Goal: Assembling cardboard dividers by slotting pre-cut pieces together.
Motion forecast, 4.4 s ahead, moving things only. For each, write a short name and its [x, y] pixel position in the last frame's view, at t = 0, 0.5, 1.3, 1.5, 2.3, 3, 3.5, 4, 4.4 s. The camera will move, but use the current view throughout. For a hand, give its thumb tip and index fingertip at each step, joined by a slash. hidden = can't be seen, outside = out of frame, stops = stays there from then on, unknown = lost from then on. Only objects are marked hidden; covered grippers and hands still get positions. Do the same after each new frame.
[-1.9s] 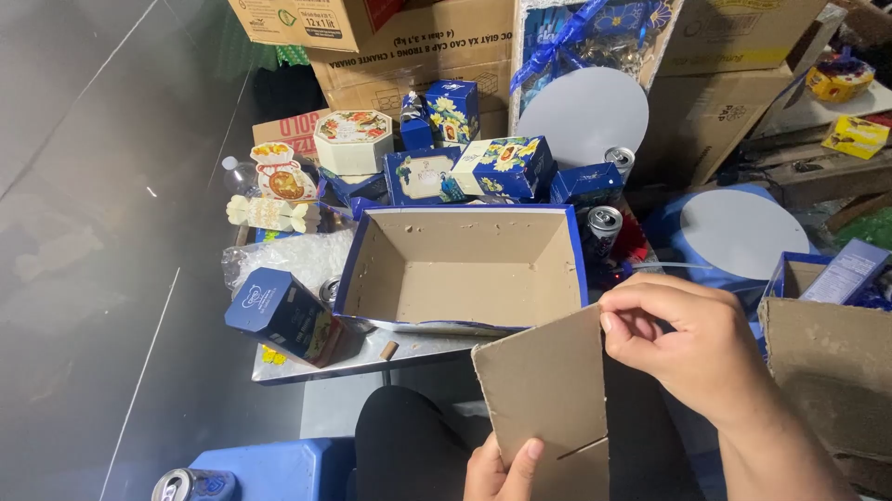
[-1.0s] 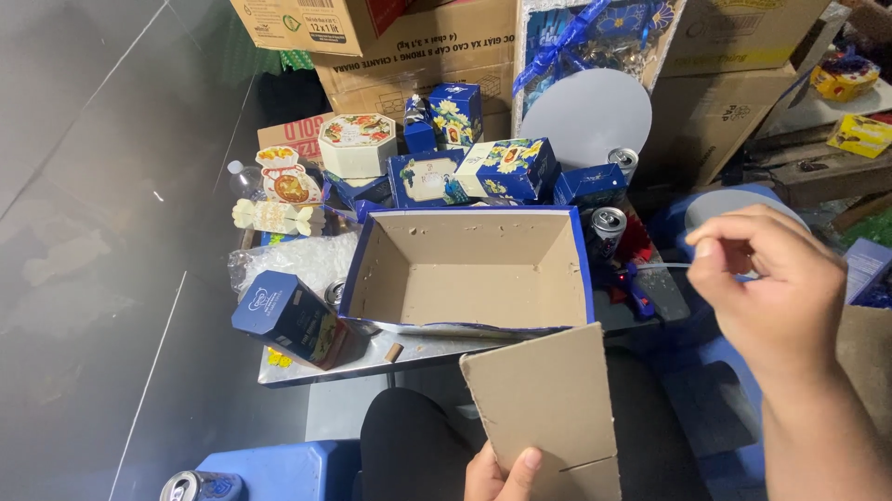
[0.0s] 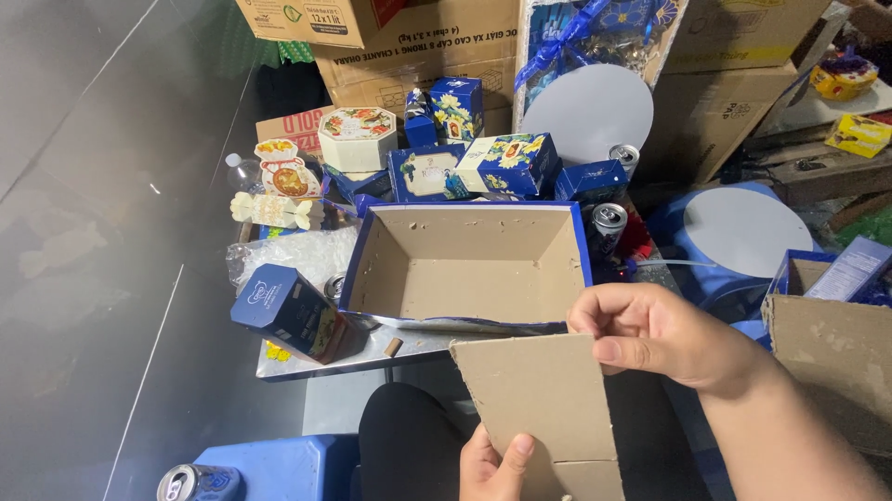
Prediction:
slotted brown cardboard divider: [549, 434] [568, 447] [533, 418] [534, 422] [546, 430] [546, 425] [536, 421] [516, 415] [493, 404]
left hand: [527, 434]/[527, 403] [543, 448]/[548, 415] [512, 422]/[513, 397] [515, 424]/[515, 401] [525, 431]/[528, 408] [526, 428]/[531, 406] [517, 424]/[517, 399] [497, 418]/[491, 392] [471, 416]/[459, 394]
right hand: [593, 349]/[598, 346] [642, 370]/[634, 365] [590, 329]/[552, 282] [575, 329]/[531, 291] [600, 347]/[596, 347] [595, 329]/[593, 341] [596, 329]/[596, 339] [570, 377]/[566, 386] [589, 382]/[574, 388]

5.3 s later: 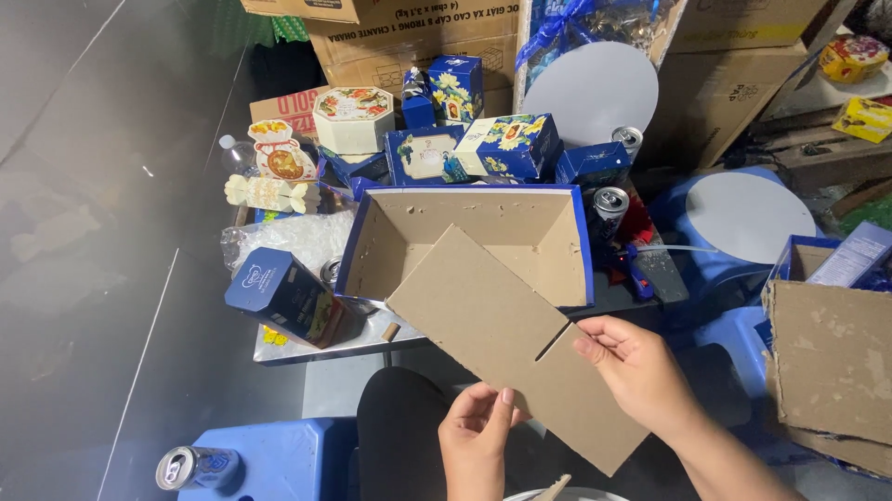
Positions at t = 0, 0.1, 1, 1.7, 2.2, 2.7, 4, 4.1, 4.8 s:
slotted brown cardboard divider: [516, 345] [512, 342] [515, 368] [815, 196] [600, 269] [530, 331] [568, 296] [556, 311] [531, 345]
left hand: [510, 391]/[508, 390] [509, 388]/[514, 394] [521, 418]/[528, 420] [514, 421]/[519, 434] [545, 420]/[542, 421] [521, 402]/[527, 393] [521, 405]/[523, 436] [526, 406]/[535, 423] [528, 412]/[528, 413]
right hand: [577, 342]/[571, 332] [585, 350]/[584, 336] [606, 368]/[608, 354] [825, 279]/[846, 260] [690, 306]/[702, 283] [614, 346]/[617, 328] [656, 321]/[662, 298] [638, 329]/[640, 310] [598, 346]/[586, 335]

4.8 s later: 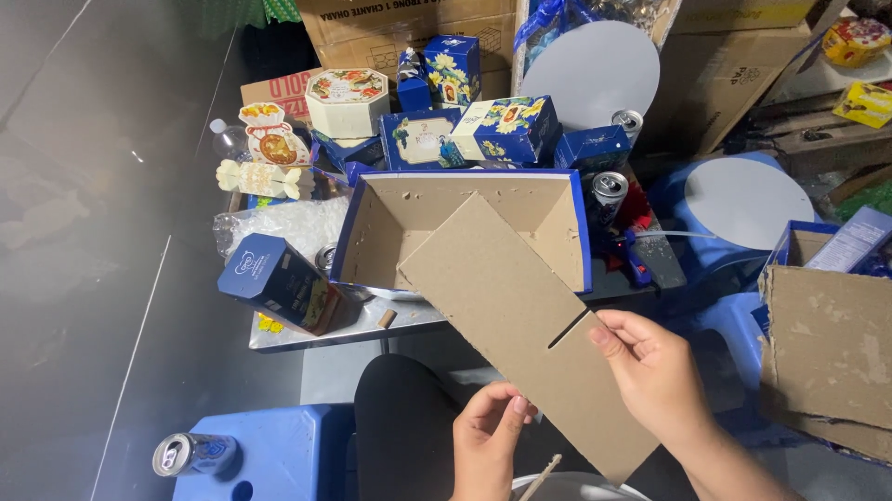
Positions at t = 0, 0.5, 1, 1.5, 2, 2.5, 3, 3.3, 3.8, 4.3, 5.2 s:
slotted brown cardboard divider: [527, 331] [517, 345] [514, 339] [628, 235] [558, 291] [526, 325] [524, 334] [523, 343] [559, 291] [513, 343] [512, 364]
left hand: [524, 398]/[523, 398] [512, 408]/[531, 389] [507, 406]/[528, 397] [486, 379]/[505, 399] [531, 396]/[538, 392] [517, 394]/[521, 384] [522, 400]/[520, 406] [526, 406]/[521, 416] [503, 388]/[500, 399] [505, 392]/[505, 401] [514, 417]/[503, 429]
right hand: [594, 331]/[583, 320] [571, 338]/[555, 336] [579, 338]/[574, 331] [688, 263]/[684, 247] [623, 306]/[622, 289] [589, 332]/[578, 321] [587, 337]/[574, 327] [583, 340]/[569, 333] [630, 306]/[629, 290] [583, 346]/[580, 332] [581, 354]/[582, 334]

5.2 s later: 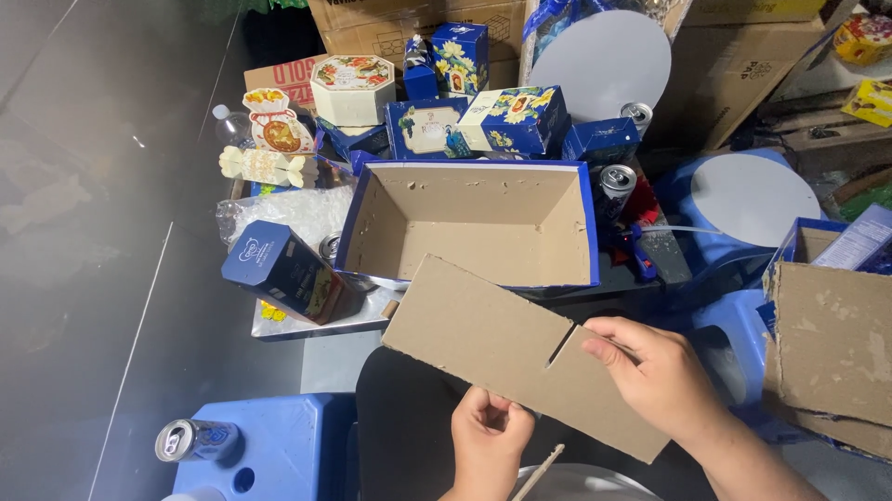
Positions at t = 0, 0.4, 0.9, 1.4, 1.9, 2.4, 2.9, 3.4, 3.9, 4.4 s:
slotted brown cardboard divider: [519, 356] [529, 347] [535, 345] [528, 348] [520, 347] [522, 344] [678, 229] [606, 264] [561, 278] [573, 272]
left hand: [519, 409]/[509, 421] [524, 400]/[513, 418] [531, 396]/[529, 407] [514, 395]/[528, 370] [502, 388]/[518, 369] [505, 390]/[524, 374] [468, 378]/[479, 387] [515, 377]/[529, 381] [539, 389]/[547, 387] [554, 399]/[552, 395]
right hand: [589, 347]/[590, 327] [600, 340]/[598, 324] [604, 337]/[603, 322] [595, 343]/[593, 326] [587, 343]/[583, 332] [590, 338]/[590, 328] [732, 250]/[736, 237] [659, 278]/[658, 263] [615, 294]/[605, 279] [619, 294]/[612, 274]

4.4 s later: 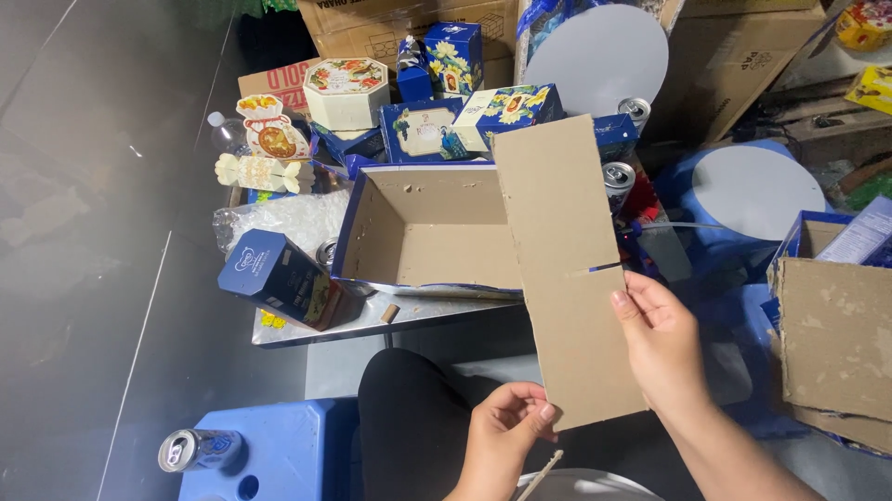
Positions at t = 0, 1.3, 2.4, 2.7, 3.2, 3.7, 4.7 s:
slotted brown cardboard divider: [570, 274] [440, 357] [406, 387] [403, 383] [395, 388] [382, 394] [391, 386]
left hand: [553, 404]/[551, 399] [550, 414]/[499, 380] [533, 423]/[460, 363] [491, 394]/[448, 363] [460, 390]/[445, 364] [484, 388]/[429, 370] [492, 386]/[435, 372]
right hand: [616, 295]/[610, 275] [556, 427]/[555, 420] [561, 440]/[562, 445] [566, 401]/[570, 409] [577, 383]/[549, 387] [554, 408]/[554, 409] [564, 401]/[562, 409]

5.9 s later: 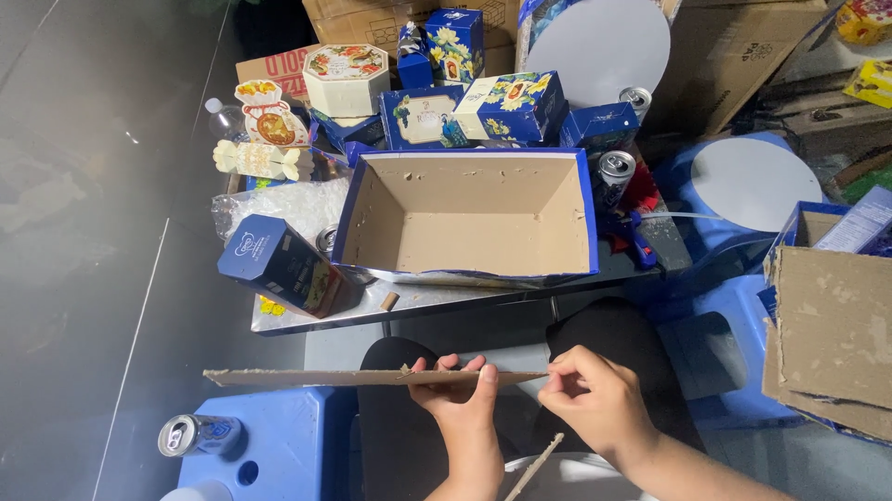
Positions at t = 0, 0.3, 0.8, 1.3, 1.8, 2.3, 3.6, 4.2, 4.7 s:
slotted brown cardboard divider: [387, 377] [378, 385] [384, 435] [380, 424] [390, 373] [435, 342] [502, 325] [493, 318] [507, 320]
left hand: [486, 368]/[427, 362] [471, 370]/[423, 363] [518, 393]/[427, 363] [513, 390]/[427, 363] [458, 371]/[440, 355] [523, 373]/[465, 348] [581, 415]/[506, 348] [570, 403]/[487, 347] [575, 408]/[490, 347]
right hand: [557, 380]/[557, 378] [549, 382]/[547, 378] [553, 389]/[556, 385] [563, 390]/[567, 400] [579, 360]/[581, 383] [598, 349]/[570, 351] [564, 368]/[537, 355] [589, 310]/[586, 327] [564, 289]/[559, 270]

